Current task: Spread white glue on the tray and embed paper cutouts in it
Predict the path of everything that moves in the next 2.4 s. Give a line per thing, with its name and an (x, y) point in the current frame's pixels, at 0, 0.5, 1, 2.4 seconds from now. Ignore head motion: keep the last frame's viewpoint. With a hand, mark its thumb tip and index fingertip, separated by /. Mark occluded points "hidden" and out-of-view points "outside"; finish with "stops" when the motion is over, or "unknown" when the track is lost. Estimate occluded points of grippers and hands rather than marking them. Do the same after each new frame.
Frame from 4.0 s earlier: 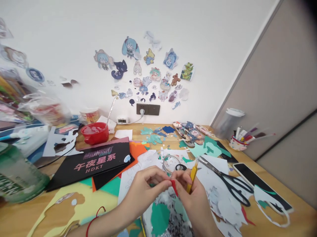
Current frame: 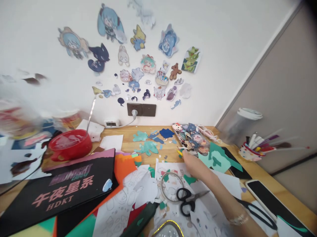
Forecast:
yellow tweezers: (181, 153) (178, 147) hidden hidden
red glue cup: (70, 145) (70, 145) (70, 145) (163, 193)
long metal spoon: (91, 115) (91, 115) (91, 115) (208, 216)
right hand: (185, 161)/(182, 158) (177, 154)/(178, 150) (174, 164)/(179, 176) unknown

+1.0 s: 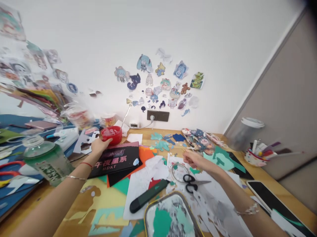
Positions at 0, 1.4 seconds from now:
red glue cup: (111, 136) (174, 166)
long metal spoon: (125, 118) (204, 186)
left hand: (113, 137)/(109, 141) (159, 178)/(158, 179)
right hand: (182, 152)/(185, 161) outside/(256, 212)

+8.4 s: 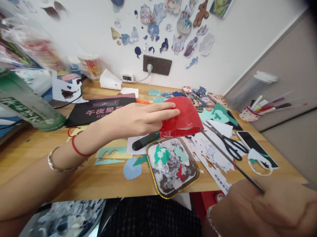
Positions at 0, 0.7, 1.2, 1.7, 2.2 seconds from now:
red glue cup: (180, 117) (179, 130) (179, 142) (175, 143) (170, 148)
long metal spoon: hidden (230, 181) (241, 214) (244, 228) (230, 225)
left hand: (158, 121)/(169, 125) (157, 135)/(172, 129) (157, 151)/(175, 142) (154, 158)/(173, 149) (149, 161)/(168, 153)

